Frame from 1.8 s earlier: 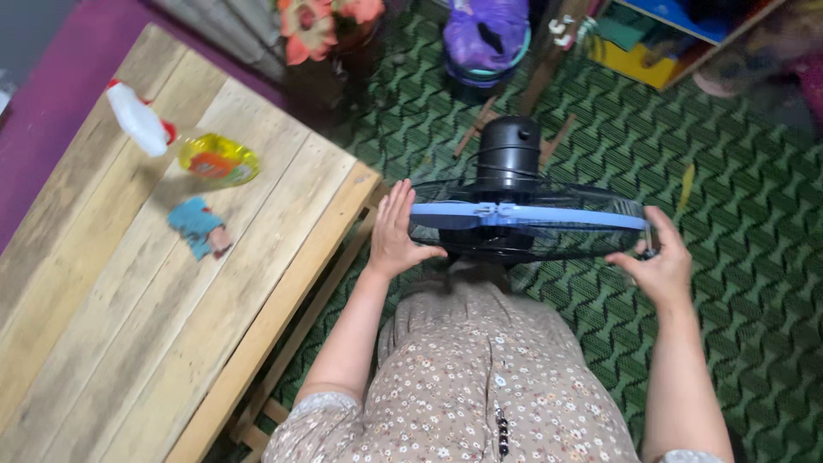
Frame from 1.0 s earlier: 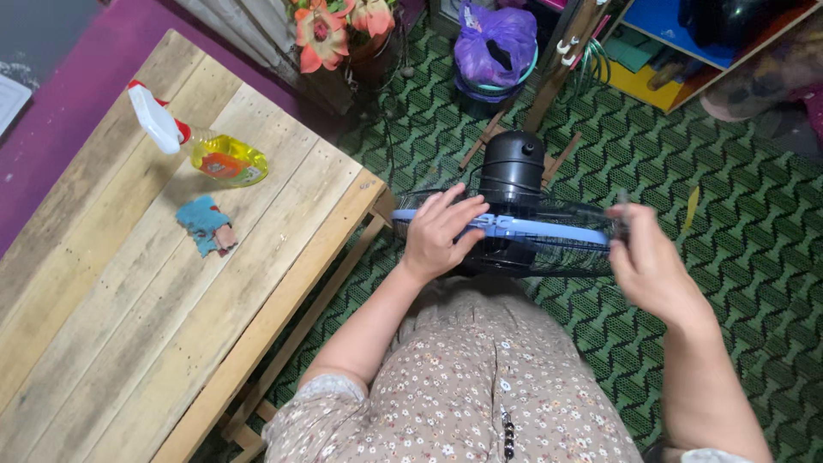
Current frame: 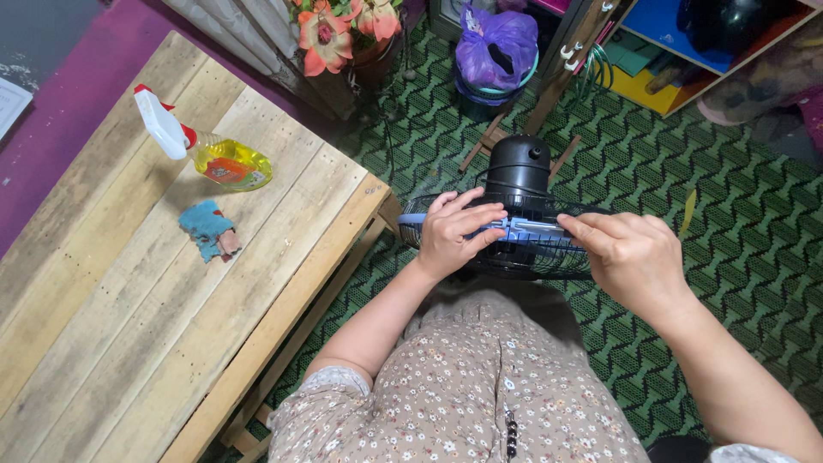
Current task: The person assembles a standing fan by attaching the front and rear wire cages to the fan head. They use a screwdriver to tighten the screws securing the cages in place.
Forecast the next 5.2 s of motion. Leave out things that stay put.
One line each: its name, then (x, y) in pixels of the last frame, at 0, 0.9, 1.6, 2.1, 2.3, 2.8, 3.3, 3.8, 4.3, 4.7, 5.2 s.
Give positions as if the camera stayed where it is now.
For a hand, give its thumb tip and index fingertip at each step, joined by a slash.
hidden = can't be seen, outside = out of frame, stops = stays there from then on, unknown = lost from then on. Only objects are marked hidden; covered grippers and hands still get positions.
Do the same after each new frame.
black-handled screwdriver: (556, 228) (555, 228) (559, 228) (558, 228) (623, 212) (636, 246) (644, 249) (659, 255) (650, 253) (664, 246) (617, 250)
left hand: (503, 233)/(501, 216) (502, 232)/(499, 215) (502, 232)/(499, 216) (505, 232)/(503, 215) (505, 255)/(500, 203) (495, 261)/(501, 193) (494, 258)/(500, 192) (495, 259)/(499, 192) (494, 258)/(500, 194) (492, 262)/(493, 194) (443, 267)/(429, 194)
right hand: (585, 238)/(564, 221) (563, 238)/(564, 221) (558, 246)/(575, 221) (561, 243)/(569, 219) (605, 235)/(622, 205) (606, 286)/(618, 218) (625, 262)/(631, 224) (636, 252)/(636, 244) (632, 255)/(632, 234) (626, 246)/(652, 213) (584, 271)/(599, 208)

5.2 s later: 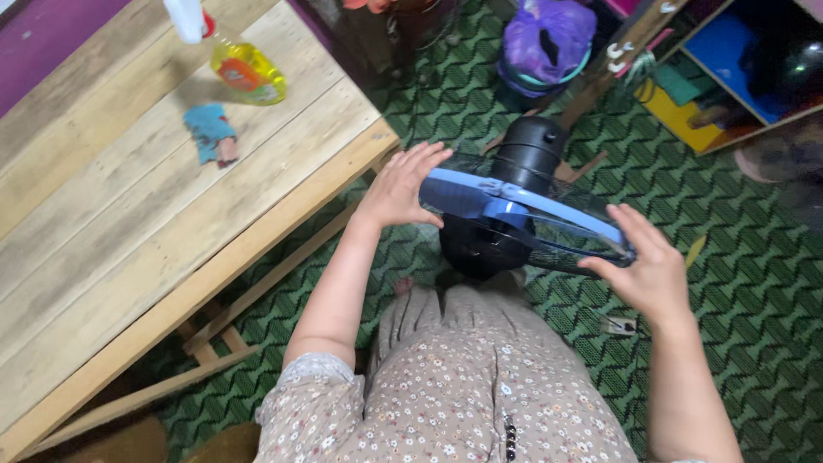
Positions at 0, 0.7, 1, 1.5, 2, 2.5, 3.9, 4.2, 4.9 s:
black-handled screwdriver: (617, 252) (616, 256) (613, 252) (614, 254) (619, 232) (550, 201) stops
left hand: (441, 229)/(447, 151) (431, 223)/(431, 146) (431, 219)/(430, 153) (433, 221)/(426, 159) (448, 209)/(448, 147) (499, 192)/(500, 172) stops
right hand: (579, 265)/(612, 206) (581, 270)/(624, 208) (579, 263)/(619, 202) (581, 267)/(622, 206) (600, 250)/(616, 203) (583, 234)/(548, 197) (552, 206)/(562, 187) (541, 218)/(562, 198) (548, 207)/(566, 197)

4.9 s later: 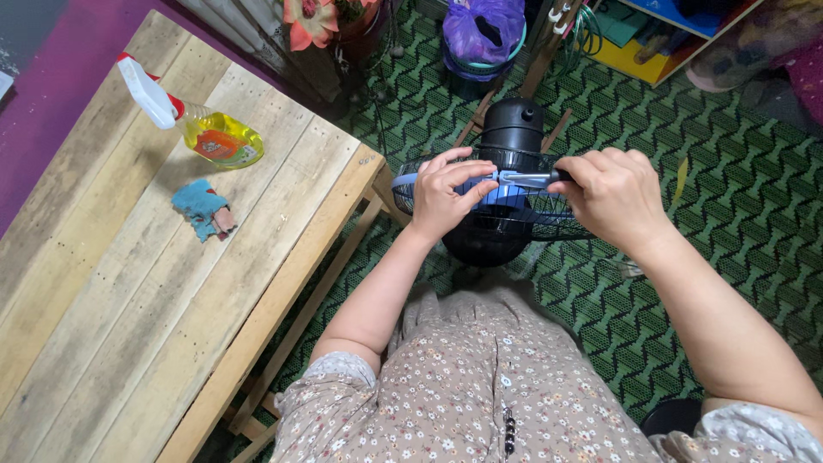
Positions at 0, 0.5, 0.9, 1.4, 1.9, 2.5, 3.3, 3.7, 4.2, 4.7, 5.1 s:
black standing fan with blue-rimmed wire cage: (505, 188) (506, 188) (512, 188) (521, 175) (524, 172) (517, 178) (514, 183) stops
black-handled screwdriver: (545, 177) (546, 179) (549, 176) (552, 141) (559, 138) (554, 164) (551, 177) stops
left hand: (495, 186)/(491, 170) (496, 186)/(491, 171) (508, 225)/(496, 151) (507, 195)/(504, 115) (513, 192)/(508, 119) (507, 172)/(504, 147) (503, 181)/(495, 165) (506, 186)/(500, 167) stops
right hand: (549, 186)/(564, 171) (547, 187)/(564, 173) (549, 189)/(562, 165) (556, 152)/(569, 135) (556, 153)/(572, 130) (561, 172)/(573, 153) (549, 192)/(567, 161) (552, 174)/(563, 173) (550, 189)/(557, 163) (550, 189)/(563, 175) (557, 191)/(566, 172)

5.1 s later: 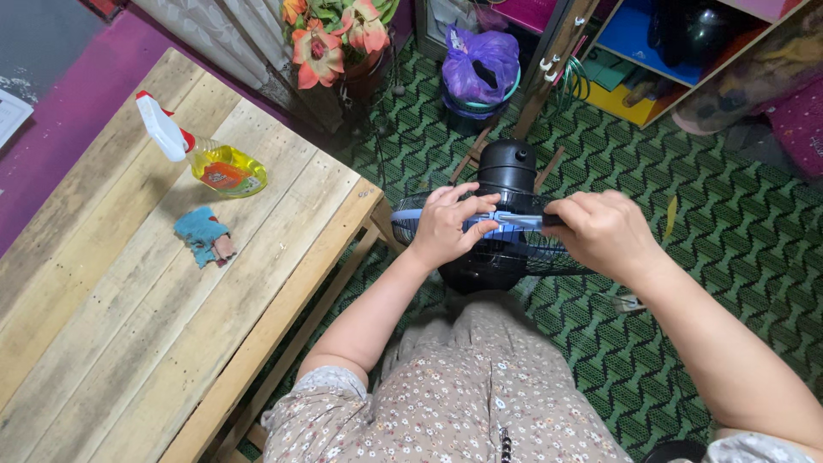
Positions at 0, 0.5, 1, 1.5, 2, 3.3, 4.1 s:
right hand: (545, 231)/(553, 214) (537, 240)/(553, 211) (542, 221)/(553, 208) (543, 230)/(552, 213) (540, 226)/(546, 217) (536, 246)/(541, 210) (534, 217)/(551, 233)

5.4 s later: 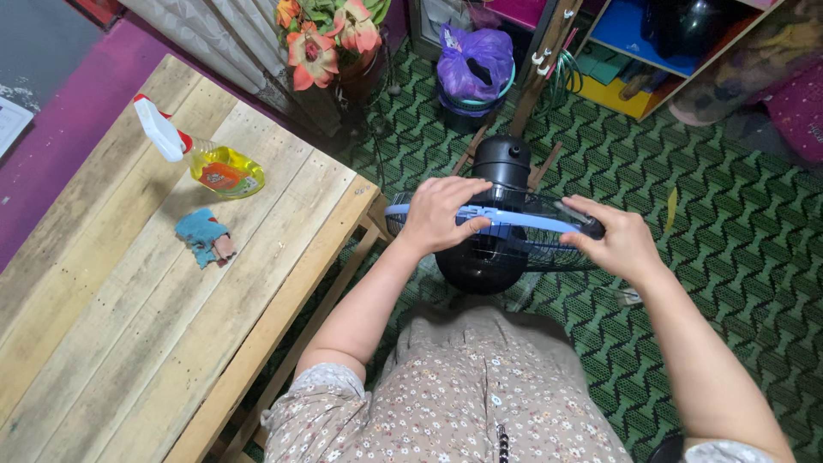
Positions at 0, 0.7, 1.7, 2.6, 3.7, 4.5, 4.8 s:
black-handled screwdriver: (576, 217) (606, 228) (640, 224) (592, 213) (521, 218) stops
left hand: (491, 222)/(487, 184) (429, 217)/(440, 183) (430, 255)/(399, 198) (494, 258)/(478, 193) (480, 222)/(475, 203) stops
right hand: (559, 241)/(566, 199) (583, 223)/(602, 203) (636, 222)/(628, 220) (577, 211)/(596, 207) (534, 235)/(525, 210) (530, 225)/(520, 201) (525, 226)/(518, 203)

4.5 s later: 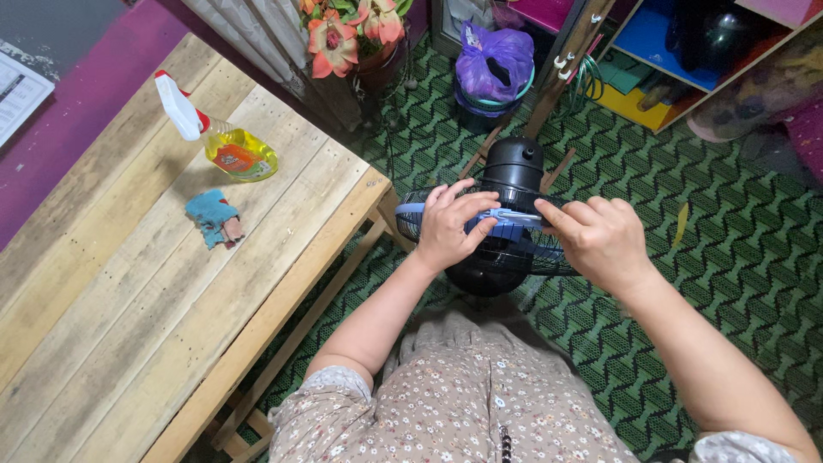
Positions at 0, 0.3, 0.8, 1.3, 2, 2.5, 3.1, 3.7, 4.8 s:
black-handled screwdriver: (538, 220) (537, 219) (542, 221) (540, 218) (539, 221) (537, 221) (539, 219) (538, 221) (579, 233)
right hand: (547, 229)/(540, 205) (542, 230)/(537, 207) (543, 243)/(546, 203) (541, 226)/(551, 212) (542, 229)/(551, 216) (542, 227)/(551, 217) (540, 225)/(554, 216) (538, 230)/(549, 214) (559, 244)/(568, 214)

